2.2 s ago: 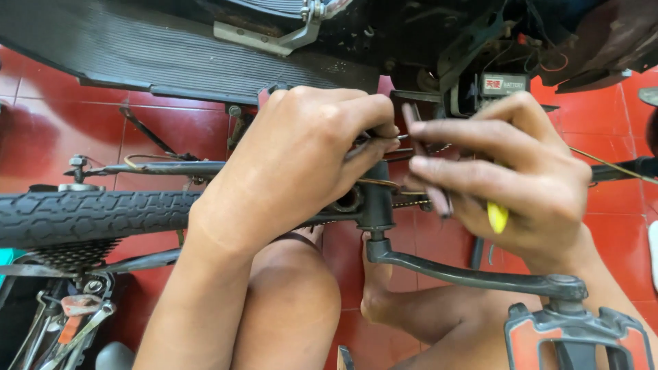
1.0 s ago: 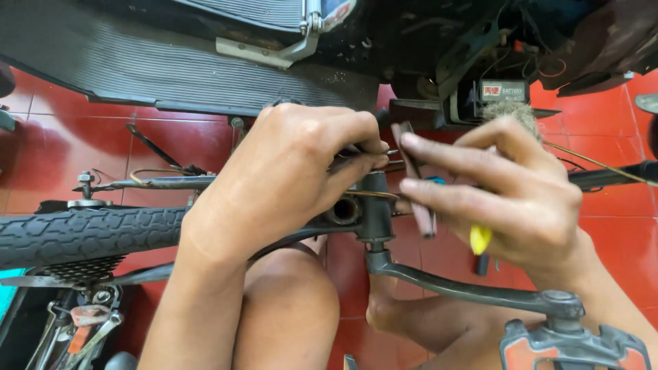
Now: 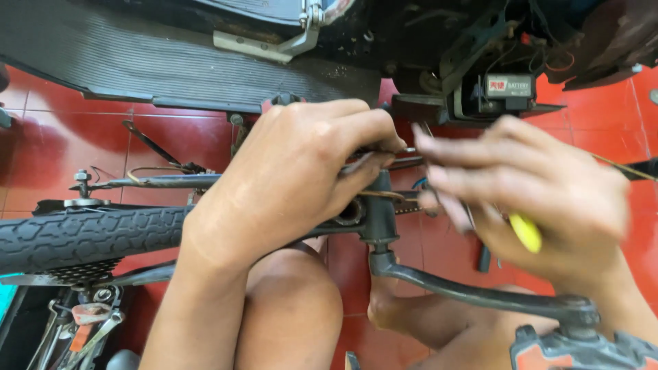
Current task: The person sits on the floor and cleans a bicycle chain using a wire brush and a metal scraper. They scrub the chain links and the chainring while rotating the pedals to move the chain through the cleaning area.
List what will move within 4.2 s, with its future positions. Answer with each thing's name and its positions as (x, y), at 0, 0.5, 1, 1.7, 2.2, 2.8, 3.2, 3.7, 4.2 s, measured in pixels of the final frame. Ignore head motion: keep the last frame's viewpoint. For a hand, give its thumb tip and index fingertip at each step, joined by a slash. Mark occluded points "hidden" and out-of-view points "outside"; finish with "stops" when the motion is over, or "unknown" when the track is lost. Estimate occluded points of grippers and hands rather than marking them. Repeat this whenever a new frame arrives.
yellow-handled brush: (519, 224) (494, 201) (495, 195) (461, 161) (463, 146) (467, 183) (508, 179) (504, 148) (502, 143)
slim brown scraper: (440, 180) (432, 165) (430, 178) (389, 179) (382, 167) (397, 212) (459, 164) (375, 189) (379, 169)
bicycle crankset with chainring and pedals: (389, 159) (392, 159) (392, 163) (366, 150) (352, 153) (354, 153) (364, 156) (339, 150) (346, 151)
left hand: (378, 166)/(381, 151) (378, 169)/(385, 152) (376, 170)/(383, 157) (351, 143)/(336, 139) (339, 150)/(322, 153) (337, 146)/(318, 146) (336, 162)/(357, 132) (333, 164)/(349, 143) (338, 168)/(351, 149)
right hand: (446, 195)/(433, 173) (429, 191)/(415, 170) (408, 207)/(413, 187) (385, 185)/(385, 185) (382, 166)/(389, 168) (390, 215)/(381, 153) (437, 164)/(454, 164) (379, 201)/(371, 184) (374, 159)/(388, 167)

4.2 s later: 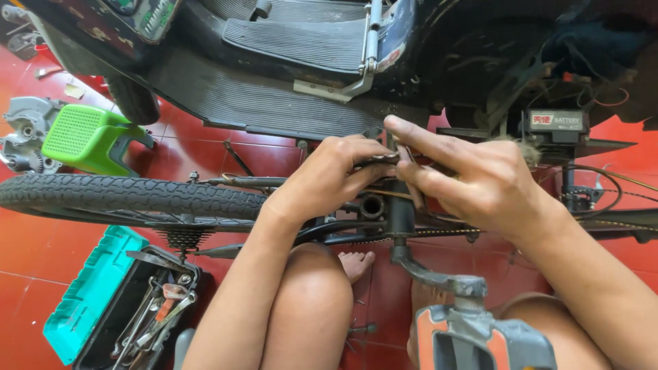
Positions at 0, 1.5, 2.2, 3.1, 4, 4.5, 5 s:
yellow-handled brush: (509, 154) (512, 157) (501, 171) hidden (491, 169) hidden hidden
slim brown scraper: (408, 173) (420, 198) (425, 206) (423, 172) (422, 203) (432, 169) (426, 158)
bicycle crankset with chainring and pedals: (389, 162) (397, 161) (400, 161) (403, 159) stops
left hand: (381, 175)/(393, 161) (390, 161)/(400, 147) (392, 161)/(403, 148) (387, 161)/(398, 145) (388, 159)/(401, 143) (394, 162)/(405, 146) (388, 163)/(398, 148)
right hand: (405, 165)/(415, 171) (415, 184)/(419, 183) (423, 175)/(425, 194) (414, 166)/(416, 157) (411, 191)/(414, 192) (425, 167)/(428, 162) (426, 164)/(420, 157)

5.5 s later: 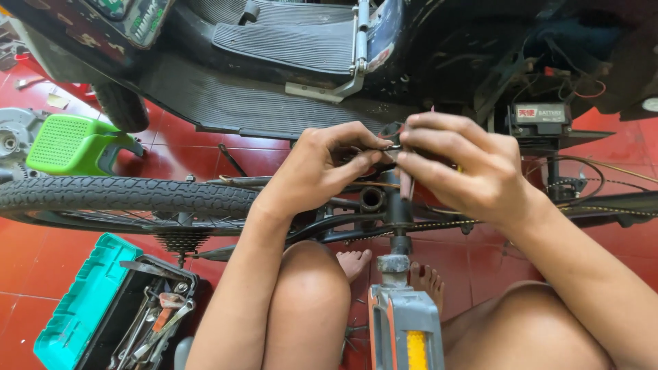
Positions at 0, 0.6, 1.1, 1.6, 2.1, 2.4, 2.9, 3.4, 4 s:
slim brown scraper: (406, 170) (416, 171) (412, 168) (416, 169) (413, 165) (436, 140) (425, 159) (423, 162) (448, 176)
left hand: (370, 163)/(381, 147) (383, 162)/(383, 150) (381, 160)/(380, 151) (386, 160)/(389, 150) (385, 161)/(385, 153) (383, 161)/(383, 155) (388, 162)/(388, 154) (386, 162)/(386, 154) (382, 160)/(380, 152)
right hand: (399, 163)/(399, 154) (415, 169)/(407, 159) (407, 163)/(406, 152) (410, 167)/(410, 159) (414, 165)/(410, 155) (428, 136)/(430, 129) (423, 157)/(419, 146) (423, 161)/(417, 148) (424, 165)/(427, 160)

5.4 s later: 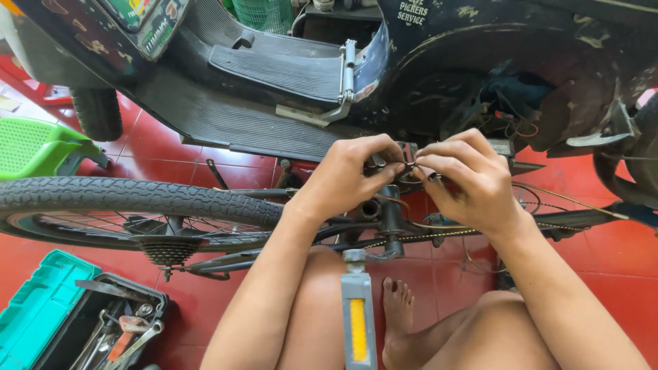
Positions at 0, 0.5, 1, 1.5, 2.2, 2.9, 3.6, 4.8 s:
slim brown scraper: (425, 171) (422, 182) (422, 177) (429, 183) (438, 182) (436, 182) (437, 179) (432, 172)
bicycle crankset with chainring and pedals: (401, 173) (404, 179) (406, 183) (412, 180) stops
left hand: (398, 169)/(401, 160) (404, 174)/(405, 166) (411, 175)/(405, 167) (409, 172)/(407, 163) (409, 170)/(412, 161) (410, 172)/(411, 164) (406, 172)/(403, 165) (405, 171)/(400, 167)
right hand: (422, 160)/(416, 159) (417, 176)/(416, 179) (419, 175)/(419, 178) (422, 175)/(424, 178) (427, 181)/(433, 184) (420, 180)/(429, 186) (428, 180)/(433, 182) (429, 175)/(423, 167)

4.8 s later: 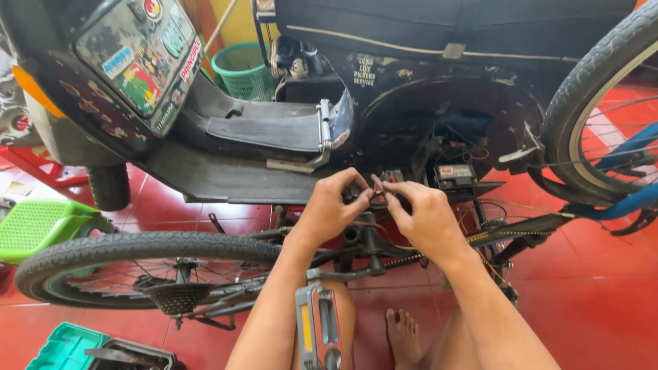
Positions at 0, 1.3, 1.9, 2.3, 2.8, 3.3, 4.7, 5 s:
yellow-handled brush: hidden hidden (469, 264) (413, 218) (398, 206) (363, 187) (389, 153) (406, 162)
slim brown scraper: (389, 193) (391, 189) (395, 199) (396, 142) (303, 157) (315, 165) (321, 162) (324, 163)
bicycle crankset with chainring and pedals: (372, 201) (370, 199) (371, 197) (372, 209) (355, 207) (344, 207) (368, 197) (369, 195)
left hand: (368, 196)/(365, 193) (369, 191)/(360, 195) (366, 191)/(354, 196) (393, 223)/(398, 189) (315, 156)/(340, 160) (335, 186)/(338, 179) (340, 172)/(328, 184) (344, 174)/(336, 180)
right hand: (387, 196)/(382, 191) (389, 194)/(381, 181) (408, 213)/(394, 202) (403, 164)/(410, 146) (375, 171)/(372, 160) (344, 165)/(356, 151) (402, 137)/(402, 133) (409, 151)/(410, 149)

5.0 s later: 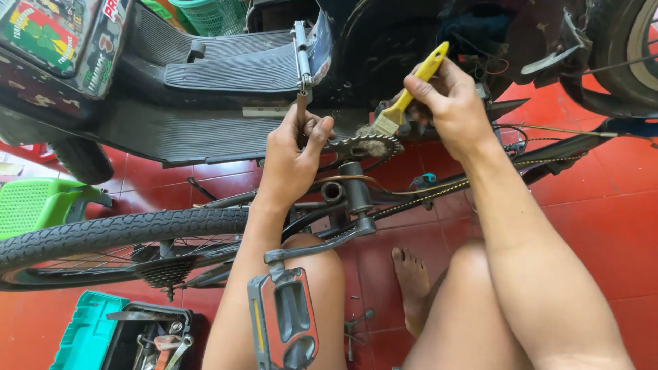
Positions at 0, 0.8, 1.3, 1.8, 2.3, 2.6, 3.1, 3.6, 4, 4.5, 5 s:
yellow-handled brush: (408, 97) (433, 103) (430, 106) (422, 119) (454, 93) (455, 89) (428, 97) (473, 88) (451, 93) (407, 116) (401, 110)
slim brown scraper: (301, 113) (311, 115) (311, 111) (308, 113) (297, 110) (278, 109) (308, 93) (310, 105) (307, 112) (311, 90) (330, 91)
bicycle crankset with chainring and pedals: (358, 150) (362, 154) (367, 150) (373, 152) (367, 150) (366, 150) (365, 155) (364, 148) (364, 157) (363, 156) (358, 154)
left hand: (328, 124)/(319, 133) (340, 131)/(327, 138) (344, 131)/(330, 139) (330, 133)/(316, 141) (325, 135)/(325, 134) (313, 129)/(317, 129) (331, 130)/(325, 129) (329, 136)/(304, 141) (331, 133)/(314, 140) (342, 110)/(338, 108) (339, 96)/(349, 119)
right hand: (411, 81)/(413, 78) (451, 83)/(456, 76) (426, 100)/(426, 94) (412, 108)/(427, 99) (456, 75)/(465, 72) (457, 69)/(466, 67) (427, 80)/(422, 83) (505, 59)/(498, 59) (477, 68)/(468, 70) (412, 113)/(409, 105) (414, 96)/(411, 90)

